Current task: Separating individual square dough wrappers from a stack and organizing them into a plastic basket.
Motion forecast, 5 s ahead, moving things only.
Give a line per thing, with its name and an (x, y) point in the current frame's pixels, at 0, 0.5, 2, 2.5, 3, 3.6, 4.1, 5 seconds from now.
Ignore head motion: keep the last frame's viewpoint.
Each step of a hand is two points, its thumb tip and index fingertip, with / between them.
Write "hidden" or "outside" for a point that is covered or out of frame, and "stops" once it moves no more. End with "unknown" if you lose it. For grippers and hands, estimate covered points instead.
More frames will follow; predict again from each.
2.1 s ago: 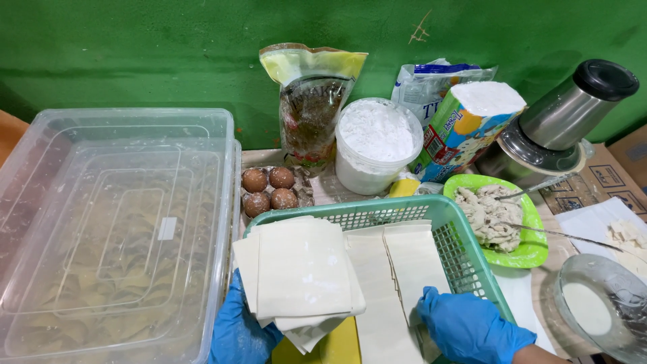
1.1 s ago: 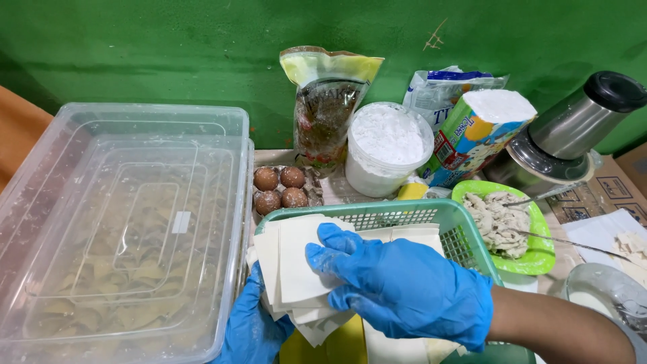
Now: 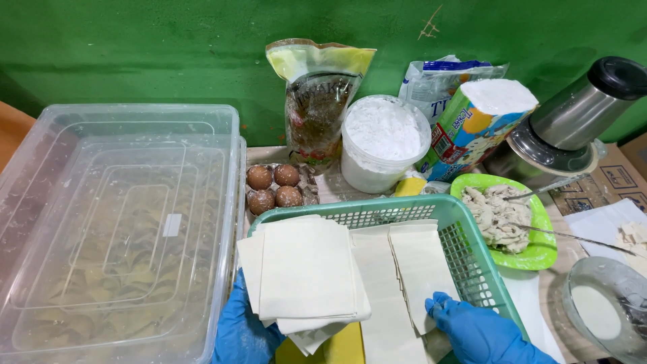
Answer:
square dough wrapper: (306, 269) (308, 268) (312, 265) (308, 254) (443, 248) (436, 305) (436, 302) (434, 344)
right hand: (451, 326)/(429, 301) (452, 323)/(424, 299) (288, 317)/(297, 249) (325, 283)/(304, 251) (468, 252)/(450, 240) (423, 304)/(442, 317) (429, 319)/(441, 334) (283, 318)/(280, 247)

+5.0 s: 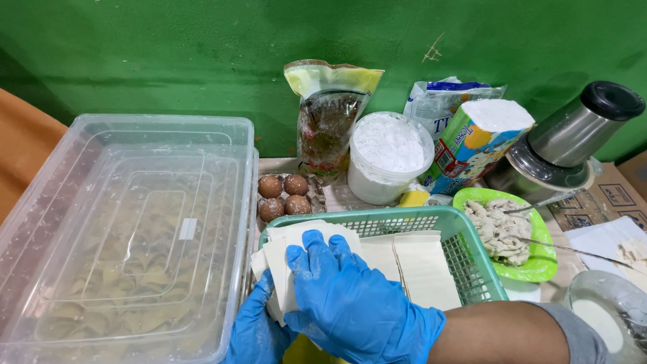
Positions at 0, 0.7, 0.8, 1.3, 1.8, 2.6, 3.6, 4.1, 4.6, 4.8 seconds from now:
square dough wrapper: (318, 267) (321, 262) (321, 262) (366, 240) (435, 322) (438, 326) (441, 330) (443, 334) hidden hidden
square dough wrapper: hidden hidden hidden (318, 271) (316, 270) (319, 272) (318, 271) (352, 249) (441, 328) (441, 328)
right hand: (292, 320)/(291, 251) (323, 304)/(307, 287) (323, 303)/(313, 295) (405, 240)/(409, 245) (456, 357)/(452, 351) (445, 347)/(439, 336) (308, 331)/(298, 248) (379, 233)/(373, 222) (452, 335)/(437, 320) (445, 341)/(440, 336)

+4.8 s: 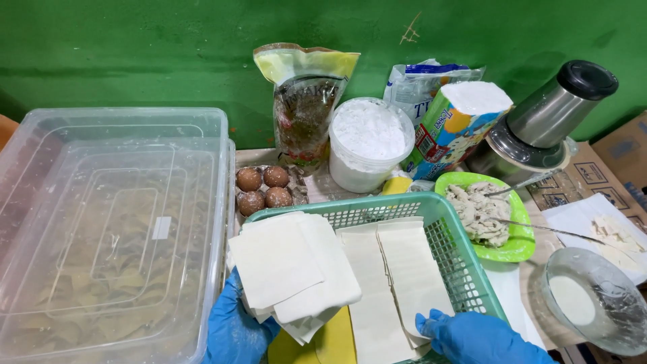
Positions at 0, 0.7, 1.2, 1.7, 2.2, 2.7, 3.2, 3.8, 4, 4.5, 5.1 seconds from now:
square dough wrapper: (425, 313) (427, 320) (430, 332) stops
square dough wrapper: (277, 263) (274, 266) (288, 271) (355, 244) stops
square dough wrapper: hidden hidden hidden (301, 263) (301, 266) (301, 266) (303, 264) (301, 263) (300, 264) (302, 265) (377, 212)
right hand: (428, 326)/(424, 320) (304, 331)/(287, 263) (304, 237)/(275, 228) (367, 269)/(345, 239) (356, 273)/(344, 239) (361, 268)/(349, 242) (357, 267)/(352, 237) (342, 291)/(320, 251) (296, 322)/(282, 251) (298, 328)/(275, 255) (419, 194)/(403, 186)

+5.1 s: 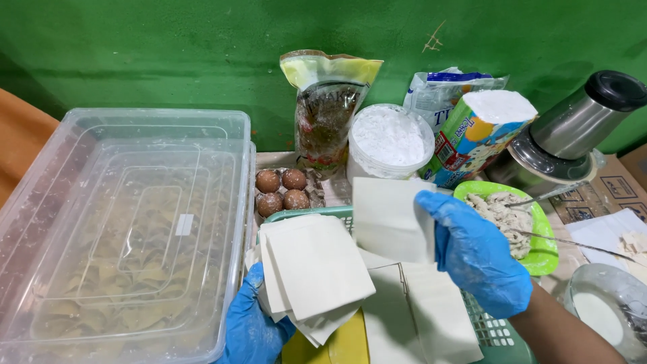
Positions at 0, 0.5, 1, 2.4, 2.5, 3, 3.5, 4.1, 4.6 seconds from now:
square dough wrapper: (394, 219) (375, 263) (375, 261) (380, 261) (380, 261) hidden hidden hidden hidden
square dough wrapper: (318, 266) (317, 268) (319, 268) (405, 213) (434, 213) (377, 273) hidden hidden hidden
right hand: (437, 202)/(421, 194) (377, 291)/(360, 255) (367, 284)/(357, 247) (439, 237)/(439, 216) (441, 239)/(430, 201) (378, 293)/(361, 265) (343, 305)/(323, 258) (312, 322)/(296, 268) (326, 312)/(296, 279)

